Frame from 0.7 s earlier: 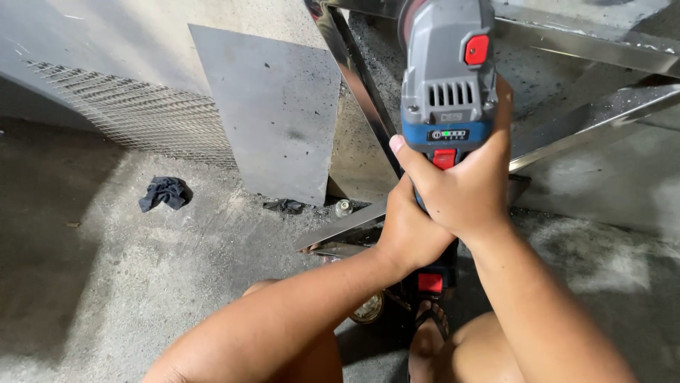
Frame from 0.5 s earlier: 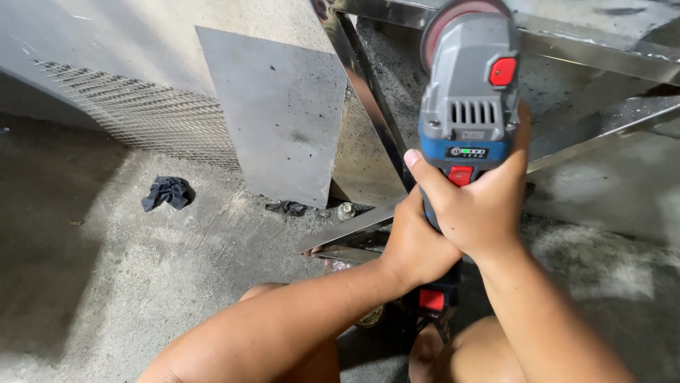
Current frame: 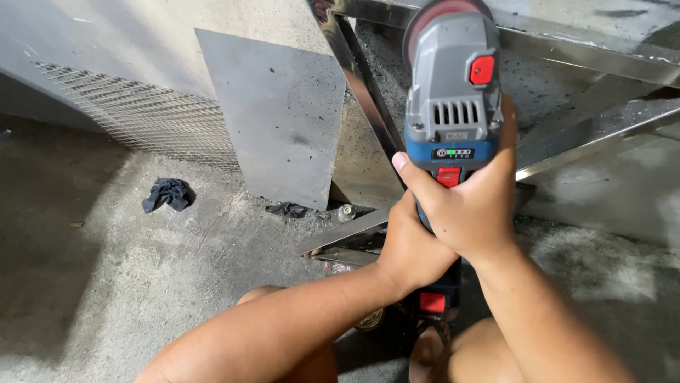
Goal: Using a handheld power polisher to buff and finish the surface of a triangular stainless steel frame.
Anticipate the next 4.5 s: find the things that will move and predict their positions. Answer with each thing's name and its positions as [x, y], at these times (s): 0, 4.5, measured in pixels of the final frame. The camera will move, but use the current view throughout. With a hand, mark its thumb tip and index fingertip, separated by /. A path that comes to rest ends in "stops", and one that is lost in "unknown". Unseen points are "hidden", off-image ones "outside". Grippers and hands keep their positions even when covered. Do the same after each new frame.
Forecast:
gray and blue cordless polisher: [453, 152] [487, 182]
left hand: [468, 218]/[459, 182] [484, 234]/[482, 198]
right hand: [404, 154]/[475, 90] [452, 171]/[529, 128]

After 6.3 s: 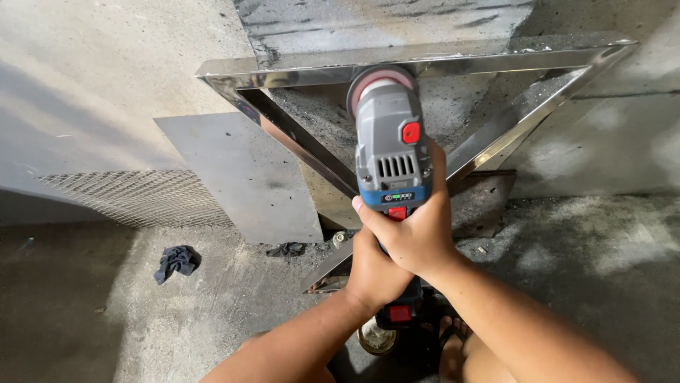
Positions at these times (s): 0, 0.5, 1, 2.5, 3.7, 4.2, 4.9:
gray and blue cordless polisher: [396, 196] [406, 195] [382, 196] [394, 194] [411, 194] [398, 192] [387, 193]
right hand: [360, 201]/[411, 141] [362, 194]/[412, 147] [348, 203]/[394, 138] [355, 198]/[399, 143] [366, 195]/[417, 147] [355, 195]/[402, 142] [348, 201]/[393, 140]

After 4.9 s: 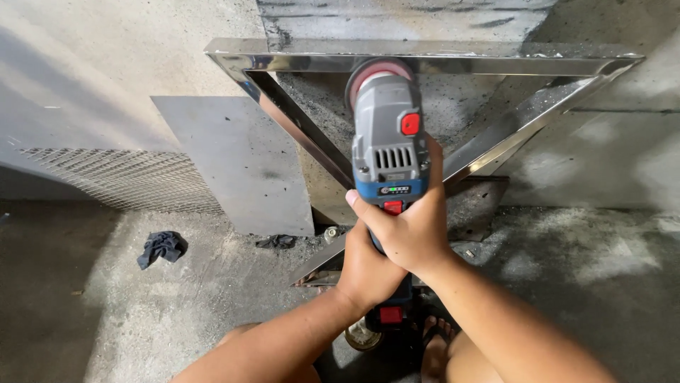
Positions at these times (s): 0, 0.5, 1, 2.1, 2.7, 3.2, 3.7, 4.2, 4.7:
gray and blue cordless polisher: [393, 189] [369, 188] [369, 190] [359, 190] [375, 194] [365, 187] [347, 182] [375, 186] [351, 179]
left hand: [416, 236]/[408, 205] [412, 230]/[404, 197] [409, 233]/[402, 202] [404, 234]/[395, 200] [404, 235]/[396, 204] [401, 227]/[390, 191] [402, 232]/[392, 198] [404, 230]/[394, 195] [394, 223]/[385, 189]
right hand: [354, 194]/[405, 136] [338, 200]/[377, 126] [337, 202]/[379, 127] [326, 204]/[363, 131] [339, 202]/[384, 139] [329, 199]/[370, 132] [315, 198]/[353, 122] [335, 198]/[374, 131] [316, 200]/[349, 117]

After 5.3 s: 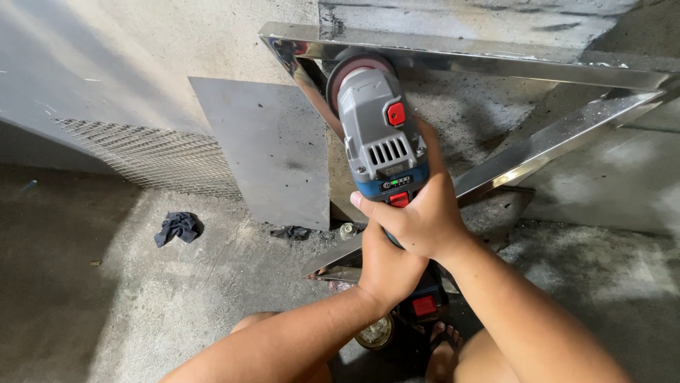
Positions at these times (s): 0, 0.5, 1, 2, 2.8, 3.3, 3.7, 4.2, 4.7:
gray and blue cordless polisher: [394, 182] [406, 185] [382, 182] [409, 190] [393, 186] [390, 187] [402, 190] [416, 193] [433, 193]
left hand: [432, 227]/[424, 191] [432, 226]/[424, 190] [421, 226]/[415, 190] [431, 231]/[421, 198] [429, 232]/[421, 200] [425, 232]/[418, 201] [431, 233]/[420, 196] [431, 239]/[420, 204] [435, 245]/[434, 210]
right hand: [359, 198]/[403, 116] [367, 194]/[414, 125] [347, 200]/[388, 121] [369, 196]/[417, 130] [356, 195]/[407, 122] [354, 199]/[401, 124] [364, 199]/[414, 130] [372, 194]/[425, 138] [392, 184]/[471, 138]

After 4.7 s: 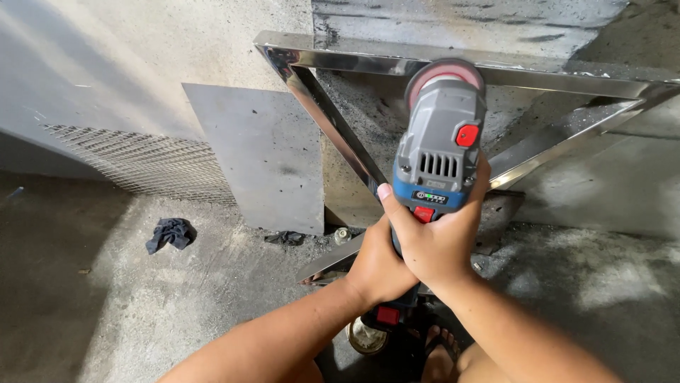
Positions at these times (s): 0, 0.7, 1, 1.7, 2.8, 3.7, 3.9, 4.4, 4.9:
gray and blue cordless polisher: [428, 197] [408, 176] [391, 172] [415, 188] [389, 191] [375, 185] [374, 187] [397, 189] [378, 185]
left hand: [431, 249]/[429, 214] [426, 230]/[424, 198] [423, 230]/[419, 199] [426, 237]/[420, 203] [432, 243]/[424, 208] [430, 238]/[420, 203] [430, 237]/[421, 202] [435, 237]/[426, 202] [432, 232]/[423, 196]
right hand: [388, 188]/[465, 143] [362, 178]/[434, 116] [350, 177]/[418, 112] [371, 185]/[436, 137] [351, 199]/[407, 131] [339, 201]/[386, 127] [339, 203]/[384, 129] [359, 198]/[413, 130] [343, 201]/[390, 122]

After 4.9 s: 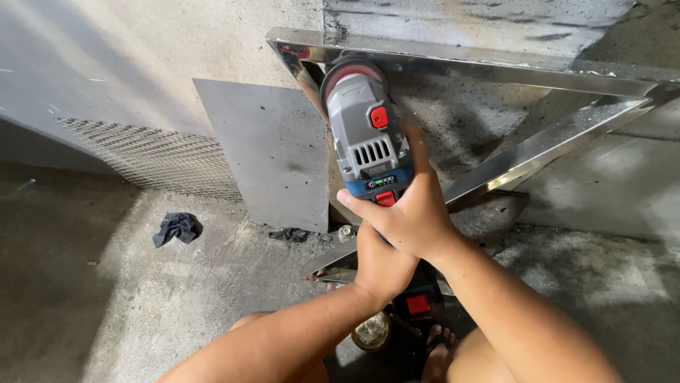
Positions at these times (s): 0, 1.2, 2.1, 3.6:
gray and blue cordless polisher: [380, 181] [429, 195] [423, 179] [396, 169]
left hand: [433, 229]/[425, 194] [430, 243]/[421, 209] [432, 234]/[429, 202] [423, 221]/[421, 190]
right hand: [346, 196]/[394, 119] [386, 187]/[444, 144] [380, 175]/[442, 130] [354, 172]/[418, 112]

